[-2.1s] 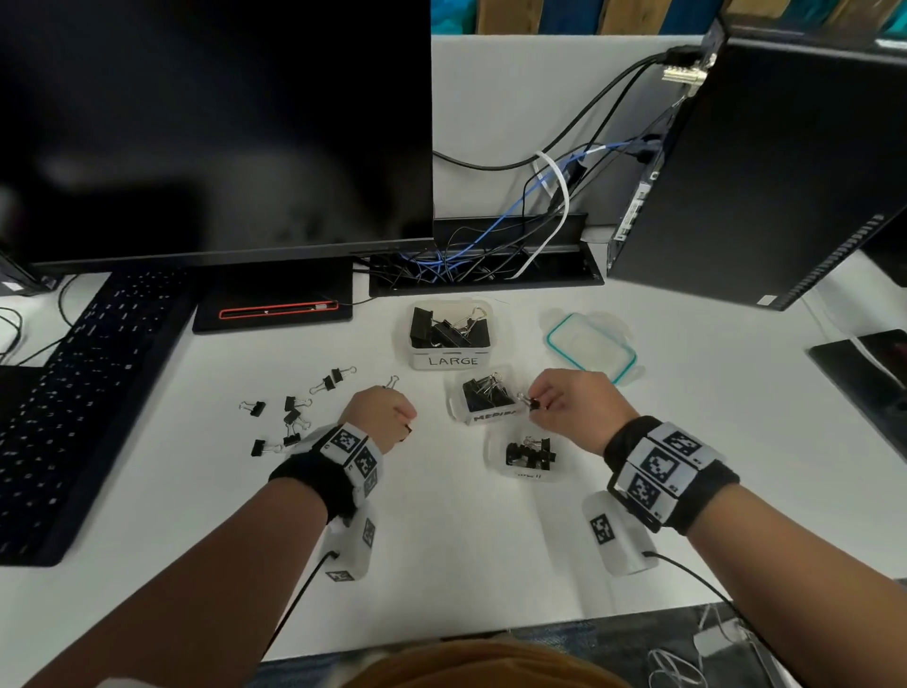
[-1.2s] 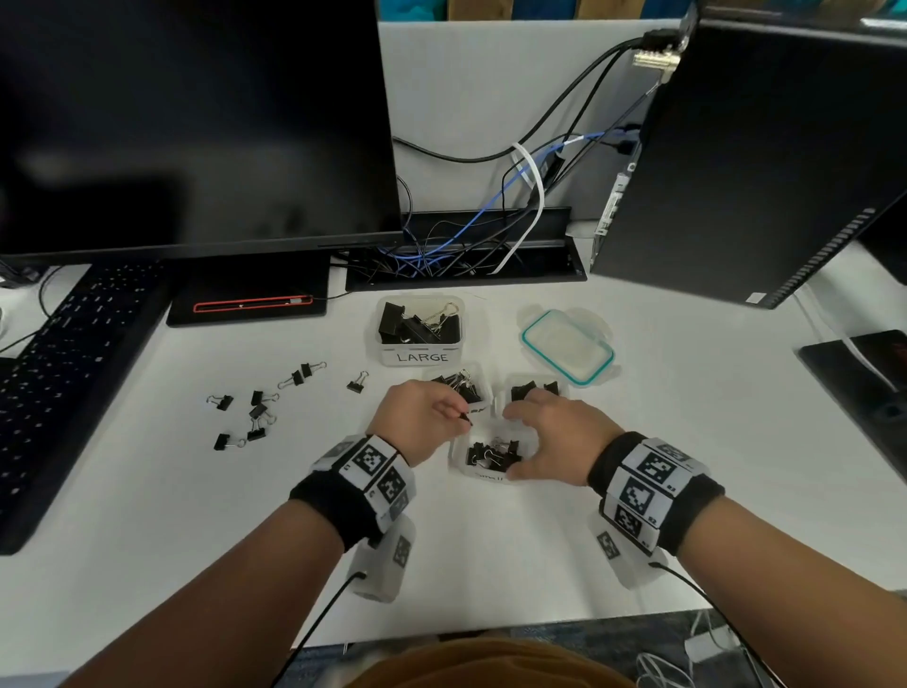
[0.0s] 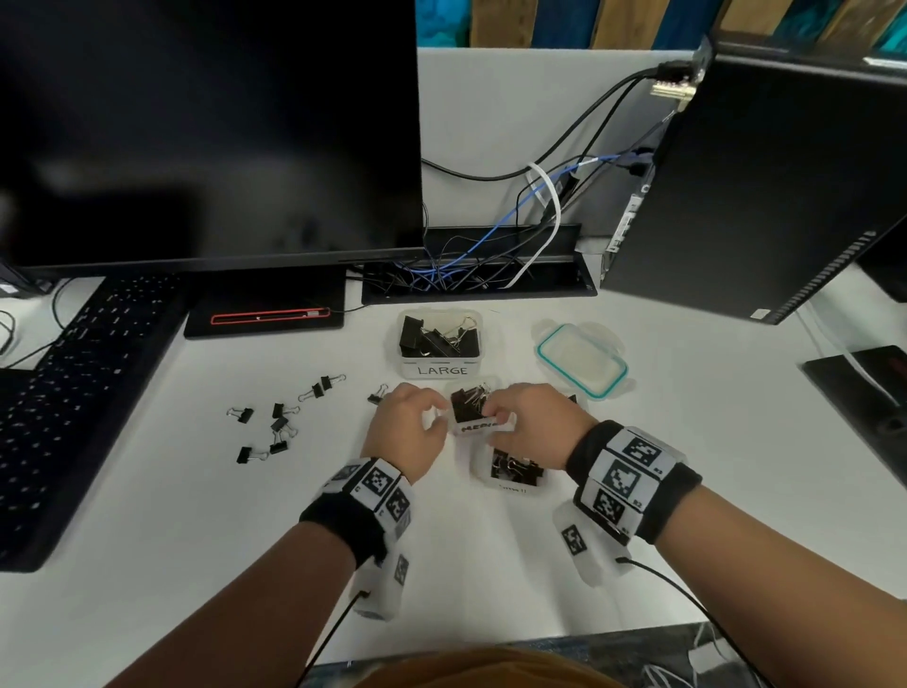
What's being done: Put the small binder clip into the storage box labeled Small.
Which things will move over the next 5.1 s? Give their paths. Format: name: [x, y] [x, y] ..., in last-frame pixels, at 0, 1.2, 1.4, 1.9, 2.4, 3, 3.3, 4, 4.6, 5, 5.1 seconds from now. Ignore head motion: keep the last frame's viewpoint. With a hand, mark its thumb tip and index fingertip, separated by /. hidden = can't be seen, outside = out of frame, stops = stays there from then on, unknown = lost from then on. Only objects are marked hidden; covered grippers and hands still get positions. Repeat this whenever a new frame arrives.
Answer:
small black binder clip: [377, 397] [375, 409] [375, 411] [377, 412] [430, 408] [540, 464] [524, 460] hidden hidden hidden hidden
small black binder clip: [327, 382] [329, 382] [335, 387] [345, 387] [383, 391] [476, 433] [479, 442] [506, 453] hidden hidden hidden
left hand: [440, 415]/[448, 405] [328, 390]/[324, 372] [326, 388]/[327, 377] [338, 385]/[334, 378] [385, 392]/[390, 377] [480, 437]/[486, 419] [483, 444]/[489, 426] [509, 459]/[512, 440] [502, 450]/[502, 429] [402, 450]/[407, 433] [370, 453]/[376, 436]
right hand: [489, 434]/[481, 413] [377, 411]/[382, 391] [378, 408]/[383, 401] [383, 414]/[382, 403] [431, 412]/[425, 403] [547, 462]/[537, 460] [536, 457]/[524, 458] [528, 482]/[527, 430] [524, 483]/[523, 424] [474, 463]/[473, 418] [442, 456]/[441, 419]

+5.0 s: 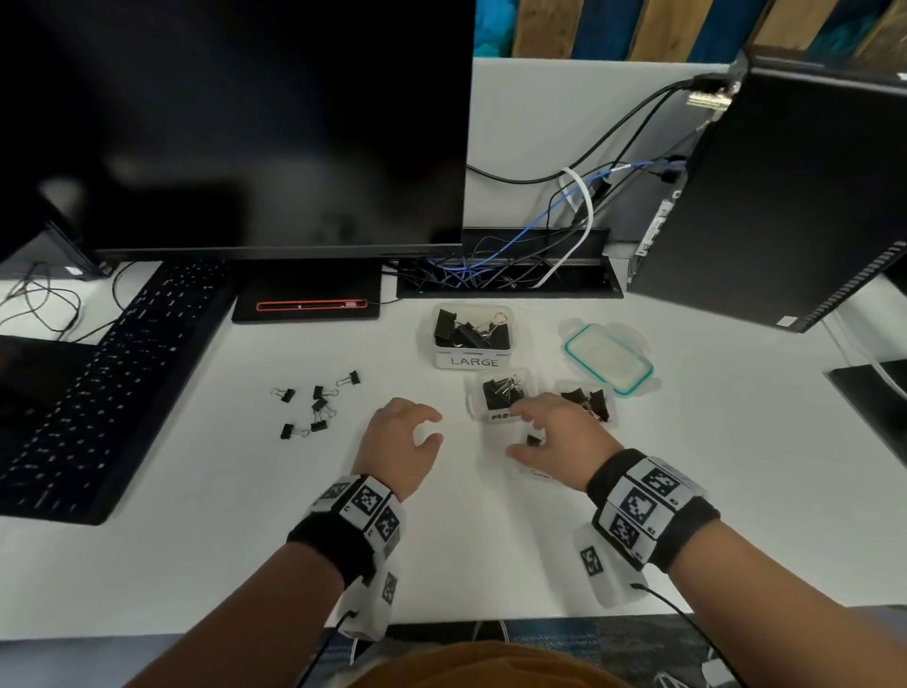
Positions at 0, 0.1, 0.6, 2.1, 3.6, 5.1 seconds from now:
small black binder clip: [319, 426] [319, 426] [319, 426] [411, 420] [569, 446] hidden
small black binder clip: [288, 431] [288, 431] hidden [366, 413] [521, 427] hidden
left hand: [437, 432]/[442, 417] [407, 433]/[413, 418] [297, 446]/[301, 428] [366, 412]/[368, 400] [523, 430]/[529, 412] [339, 405]/[344, 389]
right hand: [507, 446]/[506, 405] [477, 437]/[475, 404] [373, 450]/[372, 428] [409, 427]/[404, 411] [572, 446]/[557, 427] [386, 399]/[380, 384]

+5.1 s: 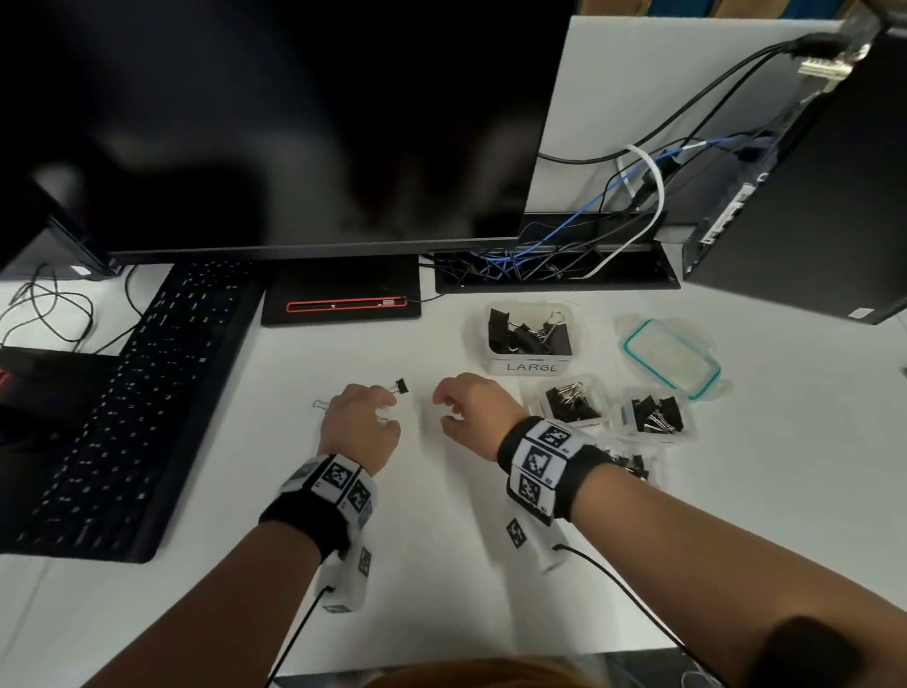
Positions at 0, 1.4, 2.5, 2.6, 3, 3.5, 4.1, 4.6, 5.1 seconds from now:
small black binder clip: [401, 386] [440, 411] [650, 457] [649, 461] hidden hidden hidden hidden hidden
small black binder clip: hidden [384, 424] [615, 455] [621, 453] [643, 456] [649, 461] hidden hidden hidden
left hand: [390, 420]/[393, 401] [384, 422]/[388, 417] [582, 442]/[590, 442] [587, 441]/[592, 439] [611, 444]/[615, 441] [618, 446]/[616, 432] [498, 412]/[500, 399] [352, 424]/[347, 392] [328, 413]/[336, 388]
right hand: [446, 416]/[435, 398] [451, 409]/[439, 405] [655, 451]/[641, 452] [660, 458]/[642, 461] [666, 449]/[642, 435] [668, 453]/[644, 439] [558, 423]/[541, 416] [426, 436]/[416, 412] [381, 433]/[361, 391]

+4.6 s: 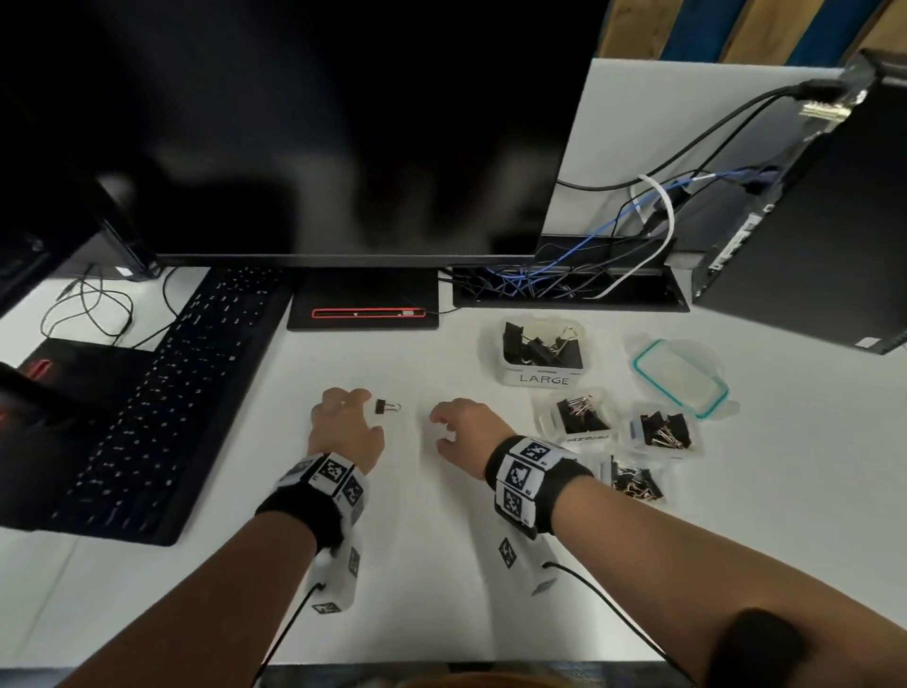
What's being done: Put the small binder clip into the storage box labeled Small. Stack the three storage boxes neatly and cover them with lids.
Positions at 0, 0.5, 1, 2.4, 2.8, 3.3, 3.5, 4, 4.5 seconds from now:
small black binder clip: [353, 412] [354, 414] [359, 419] [579, 441] [605, 450] [618, 470] hidden hidden hidden
small black binder clip: [381, 406] [381, 407] hidden hidden hidden [675, 434] [685, 423] hidden hidden
left hand: [370, 425]/[366, 394] [346, 414]/[355, 391] [353, 418]/[362, 407] [585, 447]/[585, 430] [613, 454]/[610, 438] [645, 479]/[642, 456] [638, 476]/[634, 447] [571, 436]/[561, 385] [579, 442]/[567, 386]
right hand: [441, 439]/[432, 417] [397, 435]/[379, 394] [419, 418]/[413, 416] [643, 468]/[633, 474] [650, 468]/[640, 472] [687, 435]/[679, 436] [691, 423]/[684, 419] [686, 439]/[669, 394] [684, 454]/[675, 410]

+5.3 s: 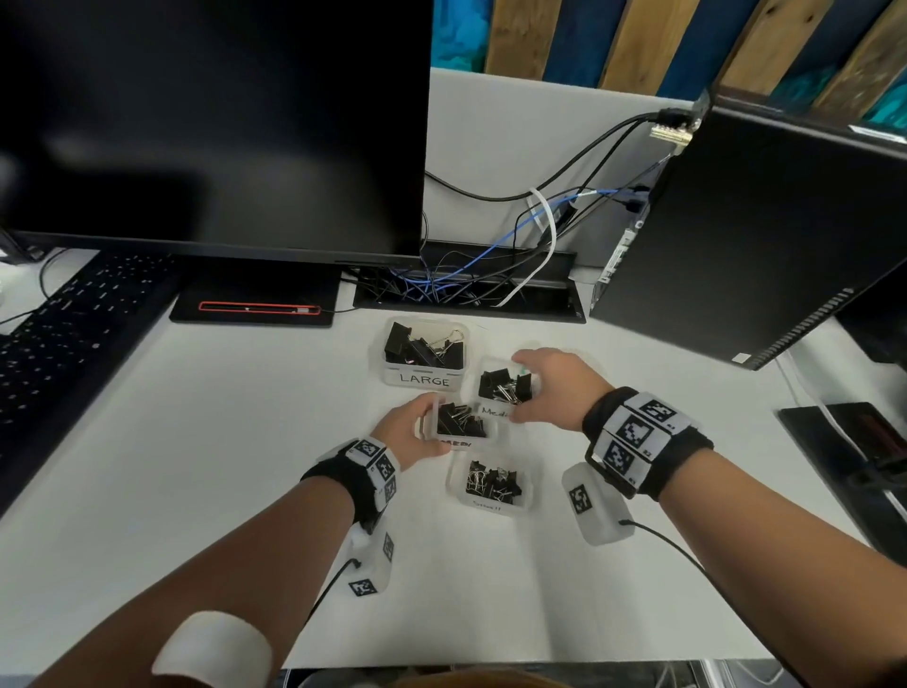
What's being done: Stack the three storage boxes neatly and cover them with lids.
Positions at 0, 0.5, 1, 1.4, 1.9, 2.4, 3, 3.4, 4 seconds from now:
clear clip box labeled Medium in thin letters: [505, 389] [469, 400] [467, 405] stops
left hand: [450, 445]/[449, 399] [450, 446]/[447, 398] [451, 447]/[448, 403] [452, 449]/[447, 405] [453, 452]/[448, 405] [456, 452]/[439, 424] [453, 448]/[450, 410] [453, 445]/[449, 399] [446, 441]/[446, 403]
right hand: [509, 409]/[513, 352] [479, 418]/[478, 360] [477, 422]/[474, 365] [474, 425]/[471, 367] [474, 428]/[468, 369] [469, 429]/[465, 369] [474, 425]/[471, 367] [477, 425]/[471, 367] [469, 424]/[468, 366]

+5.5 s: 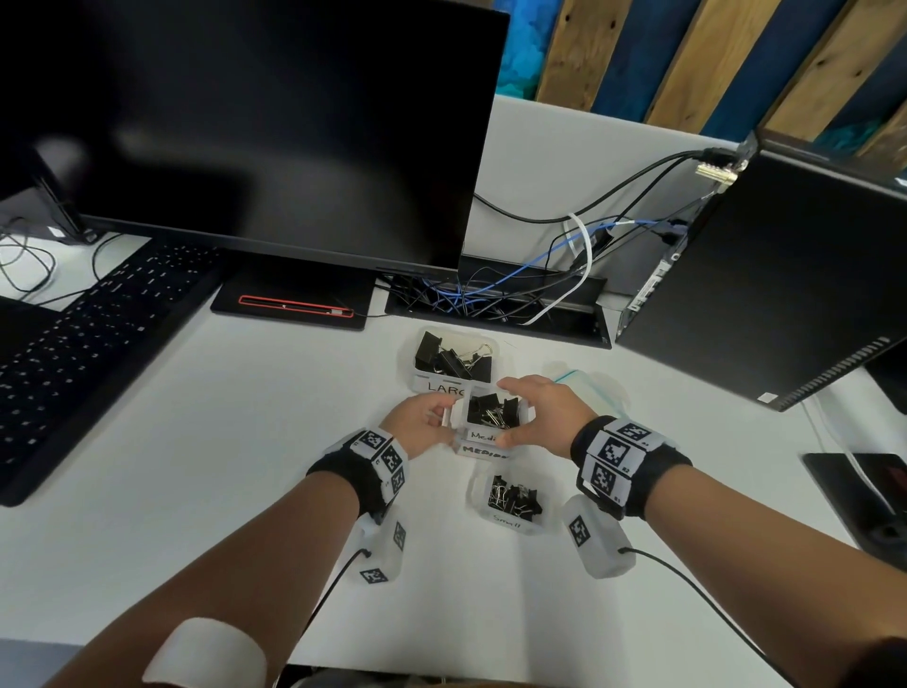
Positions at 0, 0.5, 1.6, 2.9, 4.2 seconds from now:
left hand: [459, 438]/[465, 402] [454, 432]/[454, 401] [491, 442]/[481, 384] [497, 445]/[496, 390] [497, 445]/[494, 385]
right hand: [497, 438]/[497, 381] [496, 438]/[496, 380] [508, 423]/[511, 384] [522, 449]/[505, 427] [535, 416]/[529, 409]

